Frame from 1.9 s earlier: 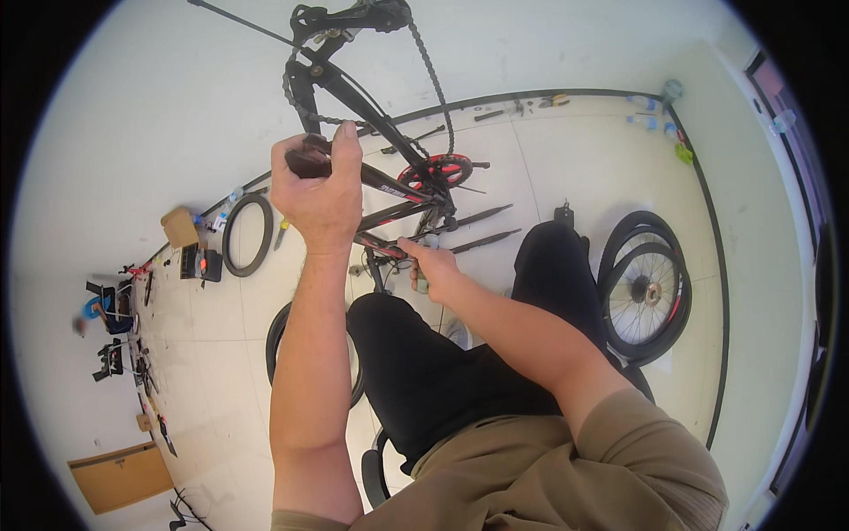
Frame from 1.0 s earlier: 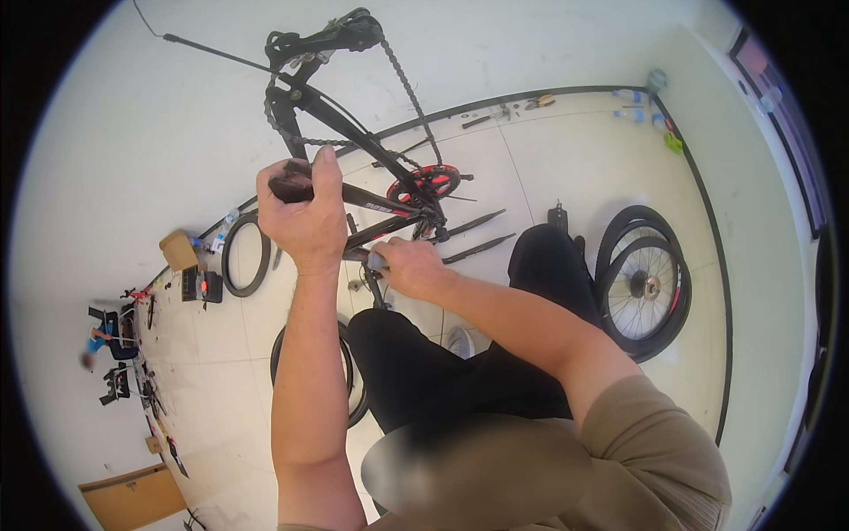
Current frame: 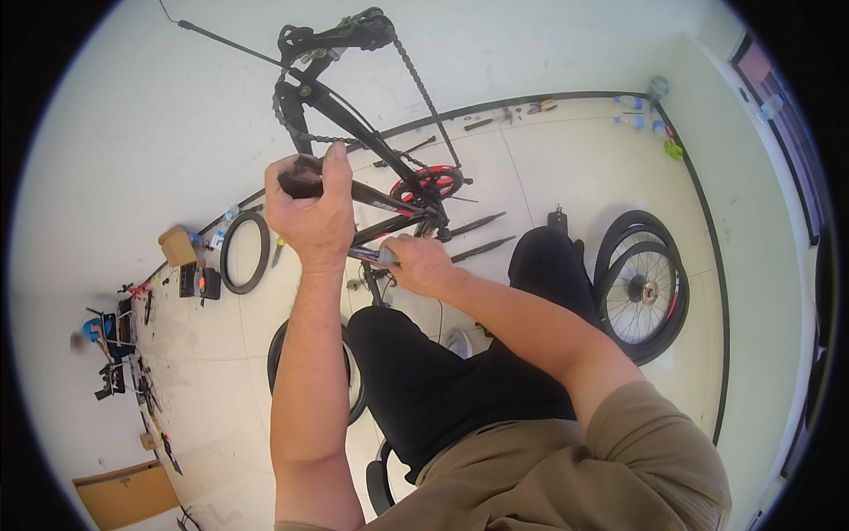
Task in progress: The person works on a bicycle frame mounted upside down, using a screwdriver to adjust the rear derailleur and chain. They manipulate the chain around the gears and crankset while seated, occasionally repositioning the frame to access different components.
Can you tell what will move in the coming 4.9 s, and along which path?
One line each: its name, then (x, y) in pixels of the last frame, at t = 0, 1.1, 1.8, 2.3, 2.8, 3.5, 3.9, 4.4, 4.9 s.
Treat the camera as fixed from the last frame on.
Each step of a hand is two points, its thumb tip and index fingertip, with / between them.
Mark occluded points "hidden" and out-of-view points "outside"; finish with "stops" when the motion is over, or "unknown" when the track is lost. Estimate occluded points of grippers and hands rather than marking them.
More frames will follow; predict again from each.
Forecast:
black and red bicycle frame: (382, 196) (325, 214) (313, 222) (315, 235) (375, 183) (372, 192) (373, 190) (376, 192) (382, 191)
gray screwdriver: (387, 256) (429, 264) (436, 243) (440, 229) (416, 261) (414, 282) (412, 289) (400, 296) (394, 284)
left hand: (341, 147)/(316, 164) (380, 131)/(344, 142) (379, 133)/(342, 144) (370, 137)/(333, 150) (349, 134)/(319, 149) (337, 135)/(311, 157) (339, 131)/(318, 159) (336, 136)/(309, 155) (327, 136)/(313, 161)
right hand: (393, 266)/(389, 247) (439, 272)/(417, 237) (422, 266)/(411, 240) (428, 238)/(427, 217) (422, 272)/(408, 231) (411, 293)/(411, 266) (410, 300)/(412, 292) (398, 293)/(393, 296) (395, 291)/(391, 295)

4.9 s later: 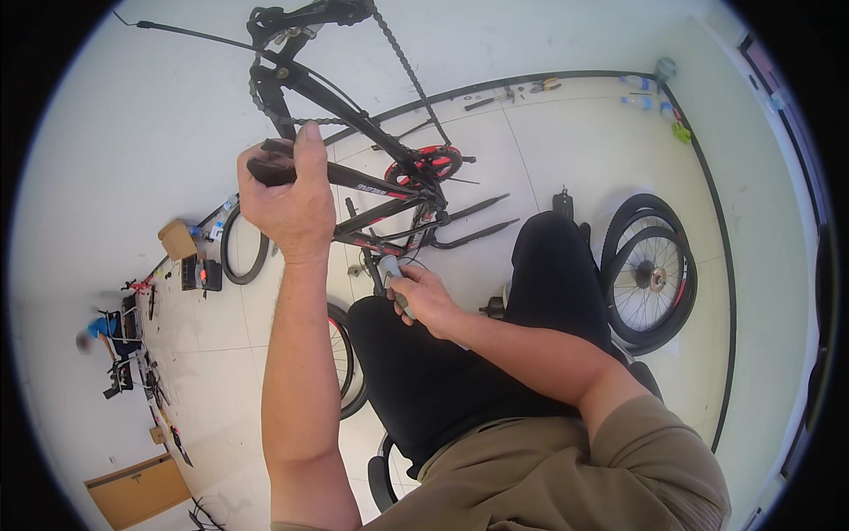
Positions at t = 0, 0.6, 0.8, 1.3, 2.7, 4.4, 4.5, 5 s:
gray screwdriver: (393, 273) (396, 267) (394, 270) (400, 268) (397, 272) (494, 175) (494, 169) (505, 173)
right hand: (393, 281)/(390, 286) (394, 277)/(392, 281) (395, 282)/(396, 290) (398, 278)/(395, 276) (397, 282)/(395, 285) (490, 174)/(488, 179) (491, 168)/(488, 173) (504, 181)/(501, 187)

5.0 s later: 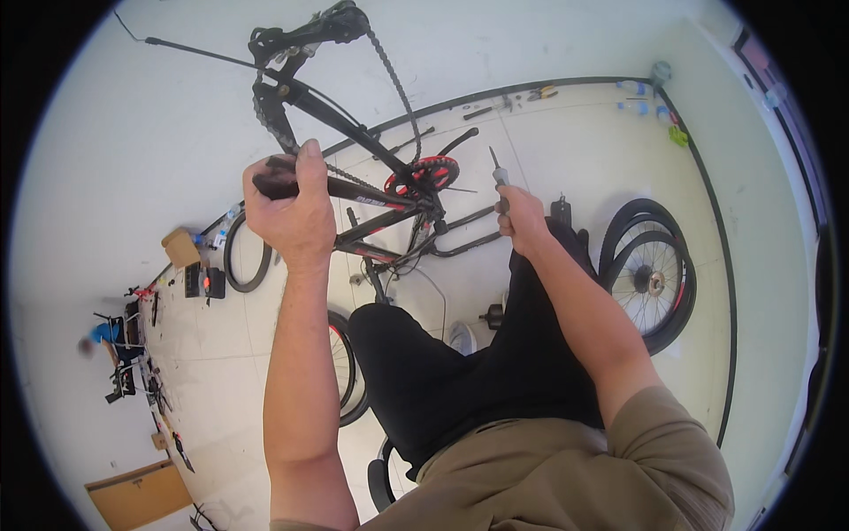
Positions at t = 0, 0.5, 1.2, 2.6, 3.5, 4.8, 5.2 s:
gray screwdriver: (501, 182) (439, 268) (447, 268) (473, 255) (497, 224) (471, 164) (479, 168)
left hand: (313, 143)/(292, 162) (318, 143)/(296, 162) (317, 143)/(295, 161) (323, 128)/(298, 150) (333, 133)/(309, 153) (307, 156)/(280, 168) (301, 154)/(276, 168)
right hand: (500, 190)/(497, 195) (439, 272)/(444, 280) (446, 272)/(447, 277) (473, 255)/(469, 262) (471, 228)/(467, 218) (462, 176)/(463, 171) (467, 188)/(461, 176)

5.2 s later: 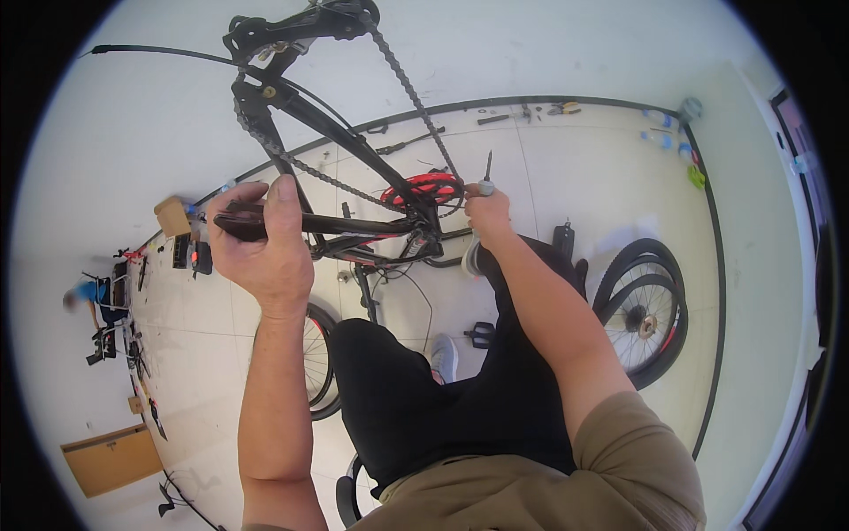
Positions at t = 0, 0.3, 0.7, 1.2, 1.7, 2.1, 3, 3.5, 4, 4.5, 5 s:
black and red bicycle frame: (365, 223) (362, 226) (369, 229) (351, 229) (355, 216) (353, 205) (353, 189) (348, 199) (356, 203) (364, 219) (305, 215)
gray screwdriver: (487, 186) (483, 188) (483, 188) (478, 190) (487, 186) (508, 193) (593, 353) (582, 336) (615, 341) (581, 356) (540, 238)
left hand: (286, 178)/(259, 187) (282, 179)/(257, 188) (274, 193)/(252, 189) (307, 224)/(293, 211) (282, 197)/(280, 195) (304, 162)/(293, 164) (277, 159)/(275, 157) (251, 170)/(263, 196) (282, 169)/(286, 181) (322, 170)/(302, 167) (364, 158)/(328, 153)
right hand: (471, 205)/(467, 190) (467, 207)/(462, 196) (465, 205)/(460, 198) (460, 200)/(460, 194) (464, 197)/(467, 191) (484, 191)/(486, 181) (592, 350)/(585, 338) (578, 339)/(568, 328) (617, 323)/(609, 336) (581, 341)/(562, 324) (486, 248)/(483, 195)

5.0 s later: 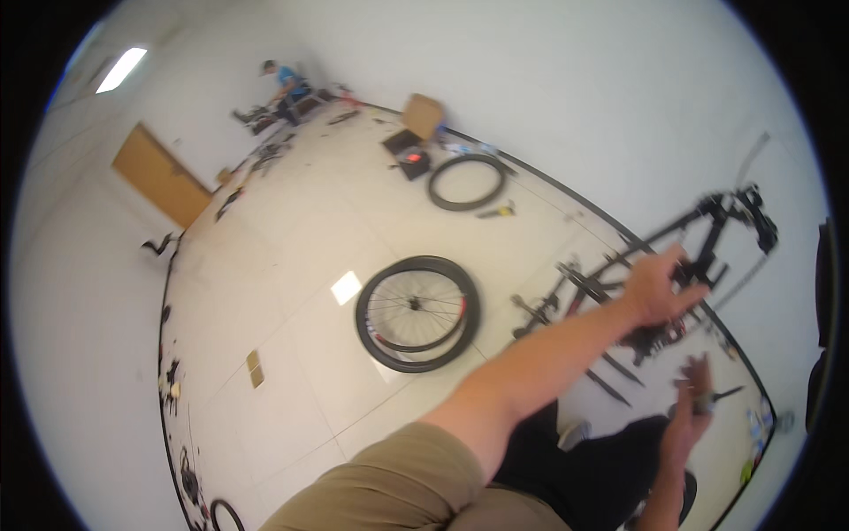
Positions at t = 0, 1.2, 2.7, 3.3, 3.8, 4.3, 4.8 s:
black and red bicycle frame: (630, 272) (637, 281) (628, 287) (633, 291) (635, 288) (638, 292) (630, 289)
gray screwdriver: (706, 400) (683, 237) (672, 241) stops
black smartphone: hidden hidden hidden hidden hidden (411, 448) (329, 313)
left hand: (693, 289)/(677, 262) (414, 477)/(414, 469) (438, 445)/(441, 427) (412, 493)/(412, 487) (405, 504)/(400, 497) (427, 461)/(403, 438) (357, 329)/(309, 318)
right hand: (682, 383)/(700, 356) (663, 223)/(665, 226) (658, 232)/(661, 238) (659, 226)/(663, 233) stops

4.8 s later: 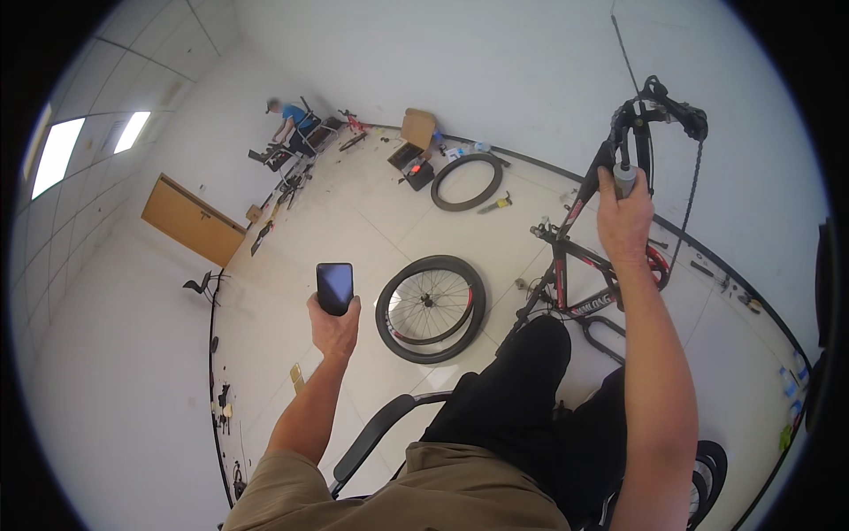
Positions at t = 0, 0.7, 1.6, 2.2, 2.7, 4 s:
gray screwdriver: (625, 178) (628, 176) (607, 175) (613, 172) (610, 174) (646, 219)
black smartphone: (334, 288) (347, 290) (414, 437) (431, 399) (432, 397) hidden
left hand: (356, 299)/(320, 293) (365, 309)/(334, 299) (424, 442)/(418, 433) (427, 419)/(432, 405) (430, 421)/(437, 402) (639, 173)/(630, 202)
right hand: (603, 168)/(617, 172) (603, 168)/(620, 171) (592, 174)/(607, 173) (597, 169)/(612, 170) (593, 171)/(609, 171) (618, 206)/(628, 197)

